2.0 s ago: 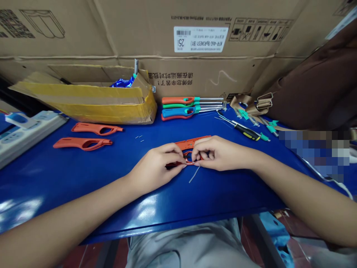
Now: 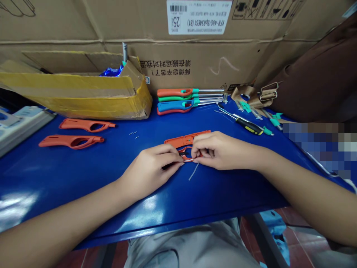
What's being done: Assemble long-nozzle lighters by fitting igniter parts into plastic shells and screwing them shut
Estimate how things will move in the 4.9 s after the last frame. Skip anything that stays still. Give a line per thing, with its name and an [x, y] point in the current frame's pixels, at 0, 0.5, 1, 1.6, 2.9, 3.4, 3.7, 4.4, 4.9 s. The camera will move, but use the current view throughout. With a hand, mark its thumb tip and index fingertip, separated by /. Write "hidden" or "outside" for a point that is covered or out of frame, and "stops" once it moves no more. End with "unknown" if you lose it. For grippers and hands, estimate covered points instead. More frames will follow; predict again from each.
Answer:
green plastic trigger: hidden hidden hidden hidden hidden hidden hidden [250, 102] [221, 112]
left hand: [182, 163]/[186, 165] [182, 162]/[184, 162] [179, 155]/[183, 149] [179, 159]/[186, 151] [180, 160]/[186, 154] [180, 160]/[186, 153] [180, 160]/[186, 153] [179, 160]/[185, 152] [172, 161]/[184, 148]
right hand: [198, 158]/[196, 163] [197, 159]/[195, 162] [247, 107]/[240, 97] [259, 113]/[257, 110] [243, 107]/[244, 108] [239, 110]/[241, 109] [238, 111]/[239, 109] [238, 108]/[241, 108] [216, 120]/[211, 116]

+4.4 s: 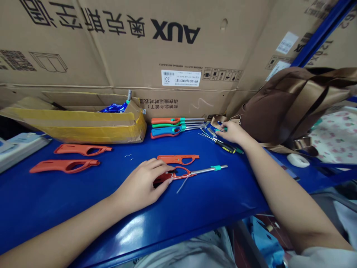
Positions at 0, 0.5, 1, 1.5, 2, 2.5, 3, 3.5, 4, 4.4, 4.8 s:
orange lighter body with long metal nozzle: [181, 173] [176, 173] [171, 174] [171, 175] [171, 174] [174, 173] [174, 173] [175, 173] [174, 173] [174, 174] [177, 174]
green plastic trigger: [224, 128] [202, 137] [177, 165] [175, 177] [177, 165] [177, 163] [175, 166] [177, 170] [174, 172] [174, 172] [177, 172]
left hand: [170, 178]/[176, 171] [164, 179]/[175, 167] [173, 173]/[176, 171] [175, 176]/[172, 176] [174, 173]/[172, 162] [172, 170]/[172, 173] [171, 170]/[171, 173] [168, 178]/[170, 171] [169, 179]/[169, 172] [170, 179]/[170, 172] [171, 179]/[174, 173]
right hand: [217, 133]/[219, 132] [199, 143]/[195, 139] [175, 166]/[175, 159] [177, 179]/[175, 177] [176, 172]/[177, 166] [178, 170]/[177, 166] [181, 167]/[181, 168] [184, 171]/[184, 172] [181, 174]/[182, 177] [182, 174]/[183, 178] [185, 174]/[186, 176]

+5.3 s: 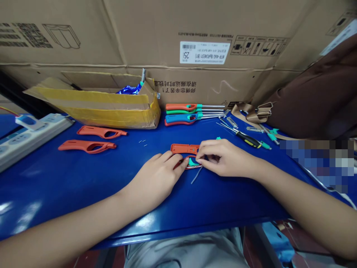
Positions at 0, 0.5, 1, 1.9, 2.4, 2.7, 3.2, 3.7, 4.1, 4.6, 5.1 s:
small clear gas tank with valve: [232, 122] [232, 122] [232, 122] [232, 122] [232, 122] [232, 122] [232, 122] [232, 122] [235, 121] [239, 119] [243, 118]
left hand: [178, 171]/[188, 162] [183, 171]/[190, 166] [183, 172]/[190, 169] [185, 171]/[187, 171] [184, 169]/[191, 168] [184, 169]/[191, 169] [184, 175]/[192, 169] [183, 173]/[191, 168] [183, 170]/[190, 165] [180, 167]/[191, 164] [183, 170]/[191, 163]
right hand: [199, 161]/[198, 165] [199, 167]/[197, 169] [200, 164]/[197, 169] [200, 166]/[199, 171] [199, 170]/[199, 172] [202, 163]/[195, 164] [201, 170]/[191, 164] [207, 154]/[202, 153] [217, 136]/[212, 135] [253, 130]/[248, 126] [234, 122]/[238, 125]

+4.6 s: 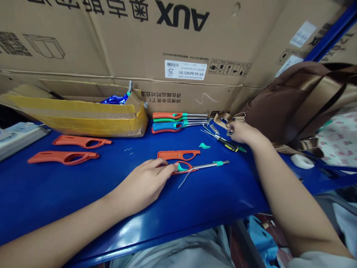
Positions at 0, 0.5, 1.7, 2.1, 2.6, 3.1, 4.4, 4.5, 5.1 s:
small clear gas tank with valve: [219, 127] [223, 126] [168, 162] [166, 160] [162, 162] stops
left hand: [166, 174]/[177, 170] [169, 176]/[177, 169] [170, 162]/[175, 164] [169, 160]/[173, 163] [169, 162]/[173, 165] [170, 163]/[173, 167] [170, 164]/[173, 168] stops
right hand: [232, 137]/[227, 132] [216, 130]/[219, 132] [182, 176]/[184, 177] [174, 169]/[181, 170] stops

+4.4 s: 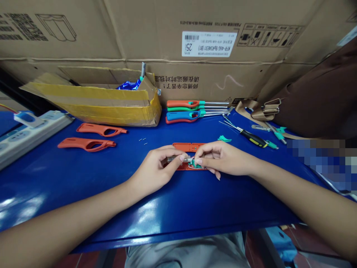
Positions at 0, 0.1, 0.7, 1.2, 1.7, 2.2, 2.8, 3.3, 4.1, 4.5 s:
right hand: [192, 163]/[197, 166] [191, 163]/[196, 166] [192, 164]/[196, 165] [191, 166]/[197, 166] [191, 166]/[195, 166] [192, 160]/[196, 160] [192, 161]/[194, 158] [190, 156]/[198, 162] [191, 160]/[193, 161] [192, 159]/[194, 158]

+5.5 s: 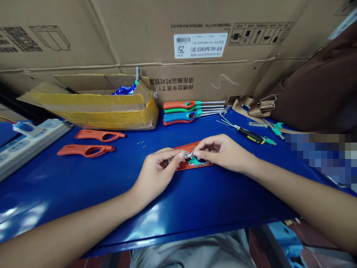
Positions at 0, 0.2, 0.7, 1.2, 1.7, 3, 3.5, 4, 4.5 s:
small clear gas tank with valve: [181, 156] [181, 157] [177, 158] [177, 162] [178, 163] [177, 162] [176, 162] [177, 162] [182, 161]
left hand: [186, 155]/[191, 155] [186, 155]/[191, 155] [184, 155]/[187, 157] [182, 161]/[183, 165] [183, 165]/[188, 162] [181, 164]/[186, 162] stops
right hand: [192, 155]/[193, 157] [191, 157]/[193, 157] [193, 167]/[187, 154] [196, 167]/[192, 158] [198, 168]/[193, 158] [205, 162]/[193, 157] [199, 161]/[194, 155] [200, 160]/[195, 154] [200, 158]/[201, 162]

